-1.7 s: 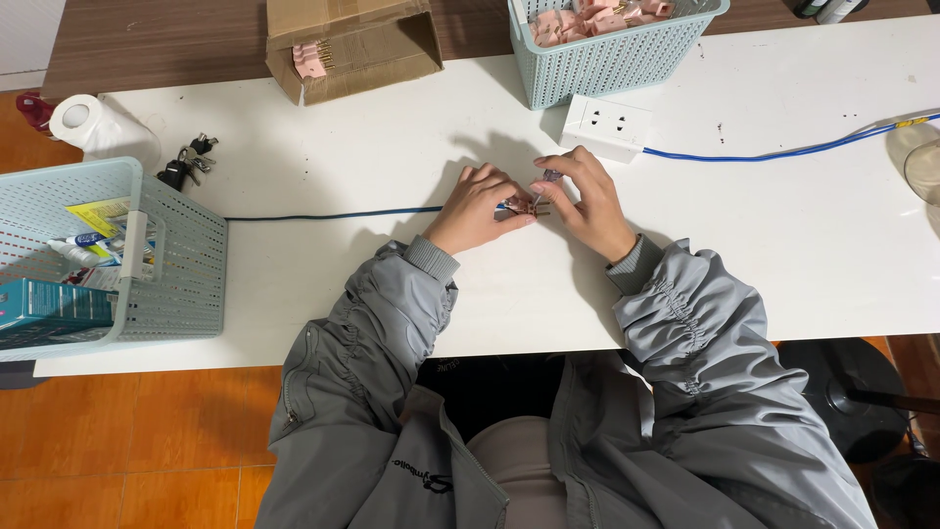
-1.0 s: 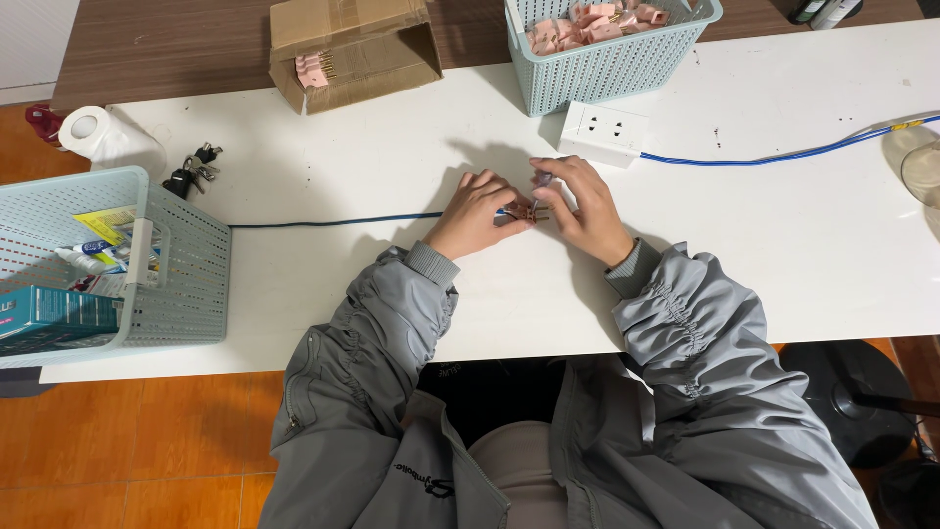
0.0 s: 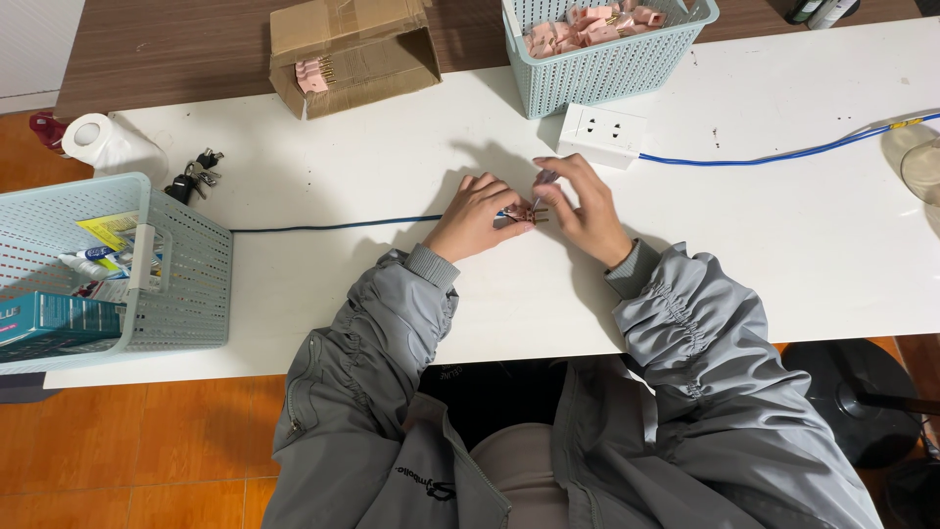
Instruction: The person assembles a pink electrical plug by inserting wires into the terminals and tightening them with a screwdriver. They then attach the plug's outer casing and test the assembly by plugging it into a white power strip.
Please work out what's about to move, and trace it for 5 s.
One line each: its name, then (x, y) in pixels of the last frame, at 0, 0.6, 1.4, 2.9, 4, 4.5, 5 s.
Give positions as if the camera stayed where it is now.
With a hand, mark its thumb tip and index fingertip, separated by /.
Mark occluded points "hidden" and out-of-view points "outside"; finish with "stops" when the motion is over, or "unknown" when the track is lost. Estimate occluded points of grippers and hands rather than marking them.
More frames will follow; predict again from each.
pink electrical plug: (521, 213) (525, 216) (524, 215) (525, 216) (523, 199) (506, 168) (488, 147)
pink plug cover: hidden (535, 191) (526, 212) (525, 216) (523, 197) hidden hidden
clear-handled screwdriver: (542, 185) (588, 176) (563, 199) (555, 202) (556, 193) (560, 188) (538, 183)
left hand: (530, 229)/(519, 210) (500, 192)/(501, 187) (500, 188)/(498, 185) (525, 211)/(522, 205) (519, 202)/(525, 186) (503, 174)/(510, 156) (489, 156)/(486, 136)
right hand: (544, 186)/(540, 160) (539, 193)/(553, 162) (527, 225)/(531, 200) (530, 227)/(534, 204) (527, 214)/(534, 189) (524, 197)/(536, 162) (503, 192)/(515, 172)

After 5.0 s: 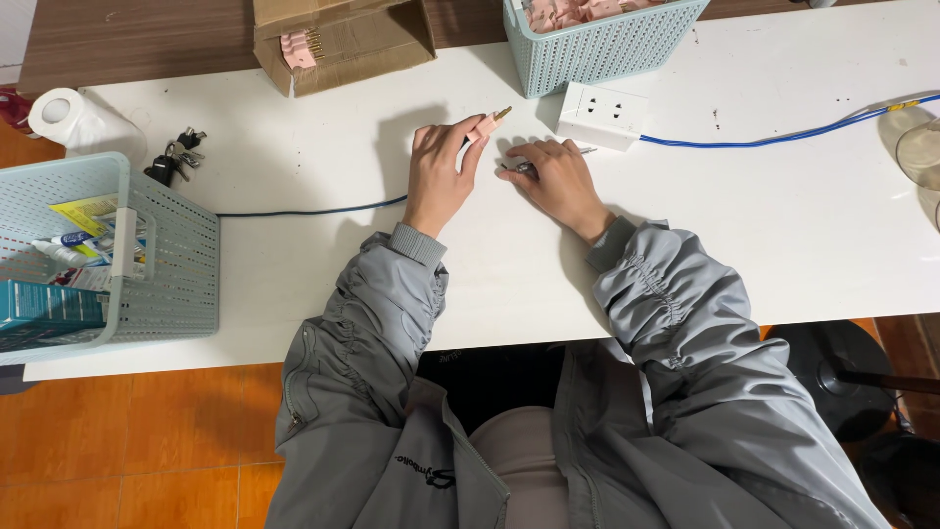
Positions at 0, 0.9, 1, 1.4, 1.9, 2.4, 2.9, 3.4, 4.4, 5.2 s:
pink electrical plug: (483, 128) (484, 130) (489, 134) (501, 147) (504, 146) (506, 153) (474, 123) (472, 121) (479, 124) (484, 129)
clear-handled screwdriver: (533, 166) (526, 164) (530, 163) (535, 166) (533, 166) (542, 155) (575, 130) (535, 140) (529, 149) (525, 148)
dark blue plug cord: (345, 209) (342, 215) (342, 215) (342, 222) (340, 223) (340, 225) (339, 232) stops
small screw: (501, 166) (502, 163) (504, 161) (506, 153) (507, 153) (491, 139) (475, 125) (472, 123) (479, 127) hidden
left hand: (484, 137)/(481, 116) (483, 142)/(482, 132) (491, 145)/(491, 135) (507, 161)/(511, 150) (508, 162)/(512, 151) (497, 154)/(506, 148) (464, 129)/(470, 120) (462, 125)/(469, 119) (470, 131)/(474, 122) (488, 144)/(476, 133)
right hand: (498, 175)/(510, 154) (508, 167)/(506, 160) (505, 163)/(503, 158) (511, 157)/(508, 155) (514, 159)/(510, 156) (512, 155)/(517, 140) (570, 125)/(569, 113) (535, 148)/(537, 133) (531, 154)/(531, 142) (531, 159)/(538, 147)

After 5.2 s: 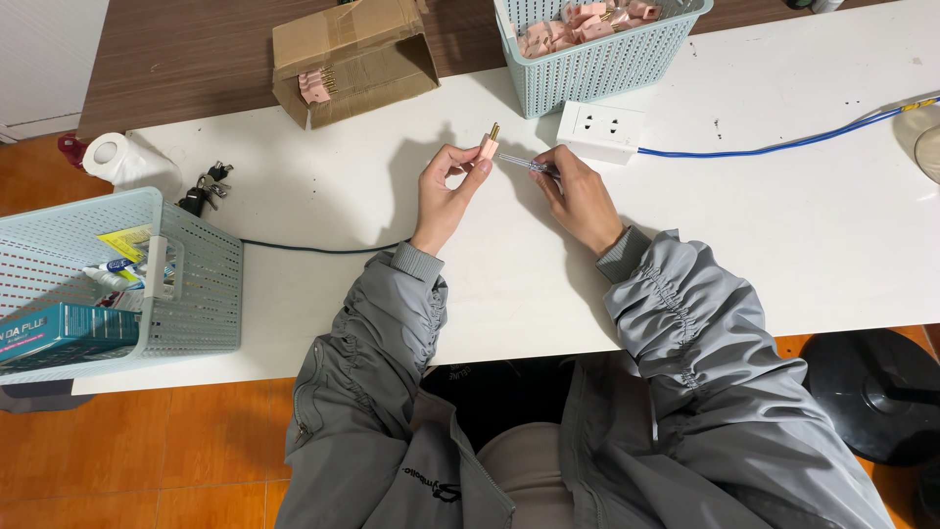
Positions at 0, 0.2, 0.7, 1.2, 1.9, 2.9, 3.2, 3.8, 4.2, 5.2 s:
pink electrical plug: (488, 148) (488, 150) (489, 150) (490, 151) (490, 150) (489, 151) (487, 149) (485, 149) (485, 151) (496, 173)
clear-handled screwdriver: (529, 165) (526, 163) (527, 163) (528, 164) (532, 166) (531, 167) (529, 169) (532, 171) (515, 173) (539, 181)
left hand: (491, 163)/(480, 153) (492, 166)/(480, 156) (493, 167)/(479, 157) (493, 167)/(479, 157) (494, 168)/(480, 158) (493, 168)/(479, 158) (490, 165)/(477, 158) (486, 165)/(476, 159) (484, 165)/(476, 162) (486, 182)/(492, 183)
right hand: (534, 175)/(541, 164) (534, 167)/(538, 163) (533, 169)/(537, 164) (534, 167)/(537, 165) (529, 174)/(539, 160) (529, 175)/(539, 159) (530, 175)/(535, 168) (530, 177)/(534, 172) (526, 181)/(523, 191) (531, 186)/(541, 174)

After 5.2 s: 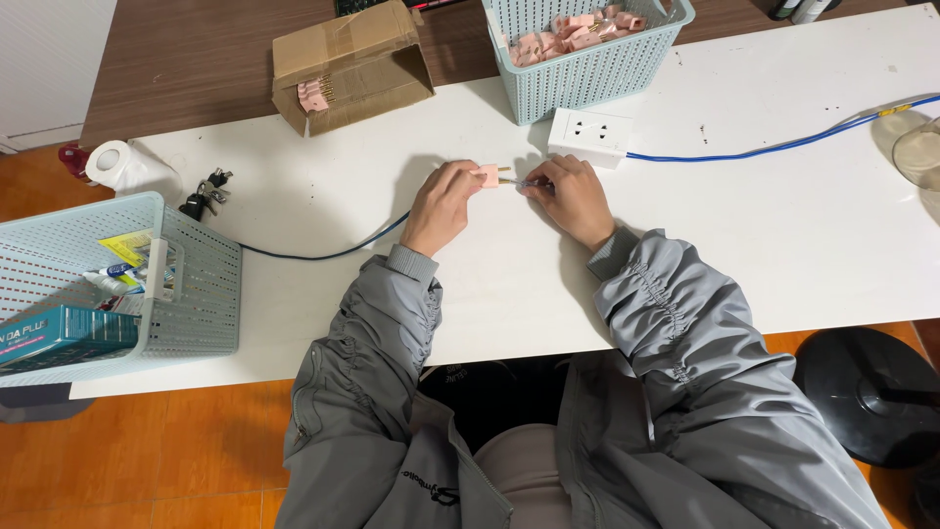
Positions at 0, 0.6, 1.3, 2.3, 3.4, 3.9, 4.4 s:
pink electrical plug: (486, 176) (507, 202) (482, 189) (500, 200) (492, 213) stops
white power strip: (589, 137) (591, 136) (525, 211) (522, 220) (504, 226) stops
dark blue plug cord: (351, 248) (359, 231) stops
left hand: (477, 185)/(482, 186) (501, 206)/(501, 203) (477, 193)/(488, 192) (512, 210)/(515, 200) (600, 478)/(585, 408) unknown
right hand: (521, 189)/(531, 178) (567, 153)/(589, 109) (509, 236)/(517, 181) (502, 247)/(508, 185) (498, 257)/(489, 202) (545, 191)/(551, 139) (541, 178)/(544, 136)

